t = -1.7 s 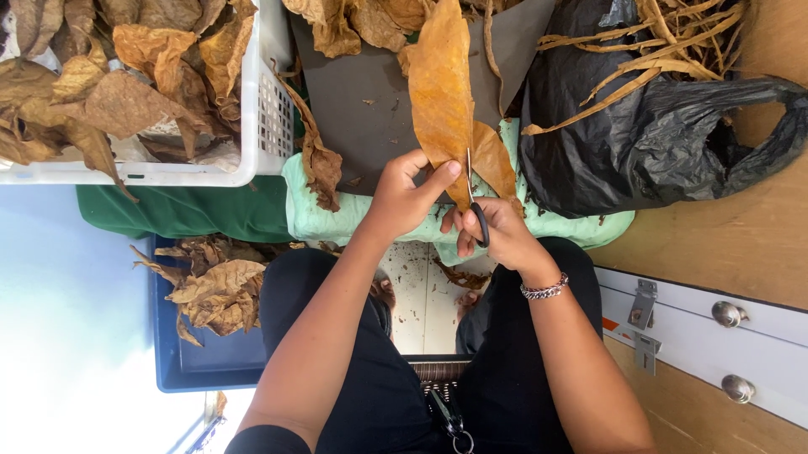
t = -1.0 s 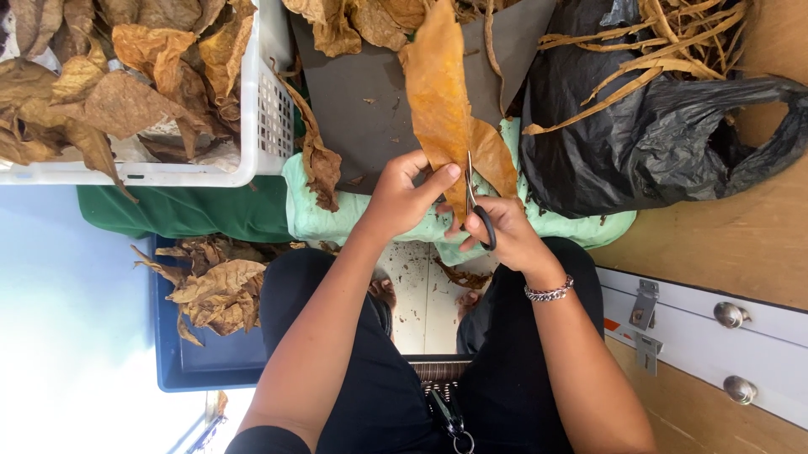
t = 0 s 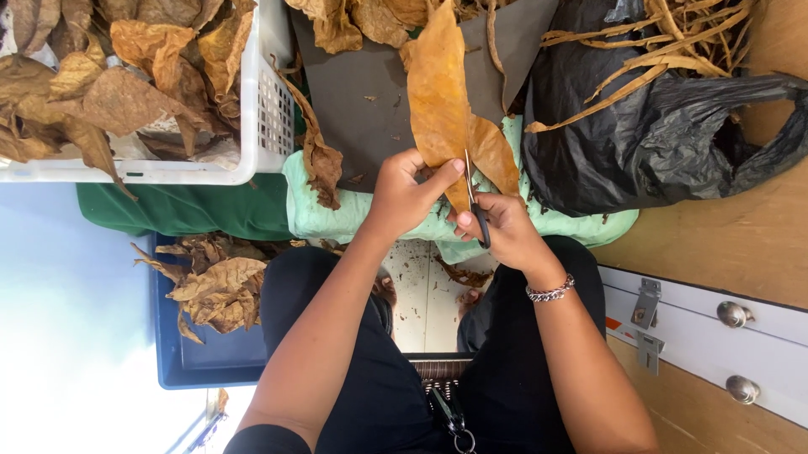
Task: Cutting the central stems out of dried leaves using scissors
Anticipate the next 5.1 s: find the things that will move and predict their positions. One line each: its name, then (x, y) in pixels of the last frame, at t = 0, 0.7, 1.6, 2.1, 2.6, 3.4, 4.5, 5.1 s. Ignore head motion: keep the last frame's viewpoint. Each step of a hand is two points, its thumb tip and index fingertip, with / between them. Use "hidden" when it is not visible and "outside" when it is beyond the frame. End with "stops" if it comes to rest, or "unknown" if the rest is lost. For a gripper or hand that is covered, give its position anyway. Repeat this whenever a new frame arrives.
golden dried leaf half with stem: (439, 106) (441, 112) (443, 121) (444, 123) (441, 120) (444, 132) (451, 141) (445, 148)
right hand: (452, 212)/(460, 227) (455, 211)/(459, 233) (462, 206)/(466, 231) (458, 214)/(461, 233) (455, 215)/(462, 235) (454, 211)/(456, 233) (466, 205)/(485, 233) (460, 208)/(482, 234)

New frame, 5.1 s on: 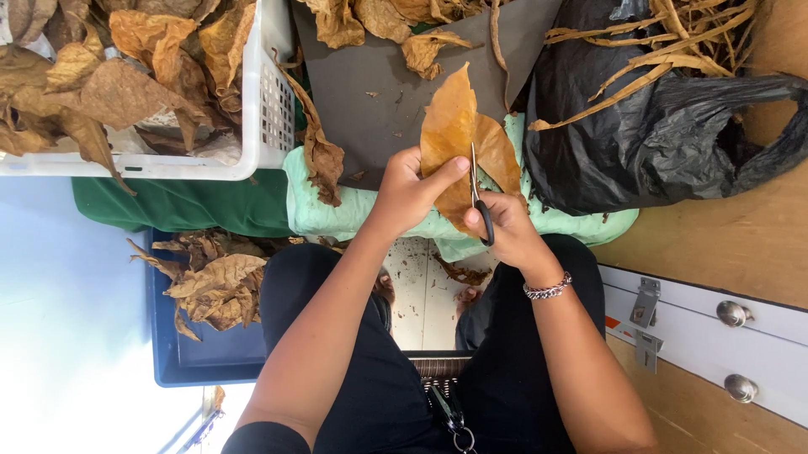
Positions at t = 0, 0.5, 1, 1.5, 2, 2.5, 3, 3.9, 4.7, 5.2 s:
golden dried leaf half with stem: (449, 145) (449, 151) (443, 159) (445, 163) (449, 166) (451, 169) (451, 171) (450, 175) (447, 181) (447, 182)

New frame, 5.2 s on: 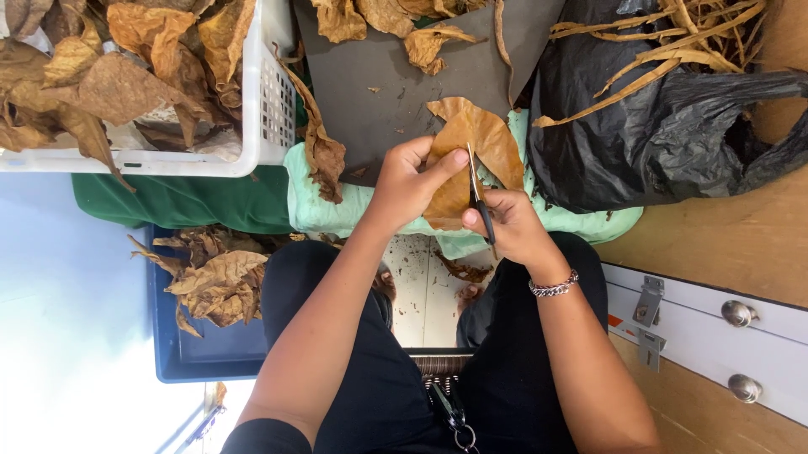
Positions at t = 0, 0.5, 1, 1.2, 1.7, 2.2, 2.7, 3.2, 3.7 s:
golden dried leaf half with stem: (449, 179) (452, 182) (452, 181) (451, 181) (452, 183) (452, 184) (454, 186) (456, 188) (452, 196)
right hand: (458, 208)/(484, 231) (462, 209)/(485, 232) (459, 208)/(488, 232) (458, 208)/(489, 231) (463, 208)/(476, 228) (463, 208)/(483, 231) (461, 207)/(484, 230) (465, 203)/(480, 228) (460, 206)/(466, 224)

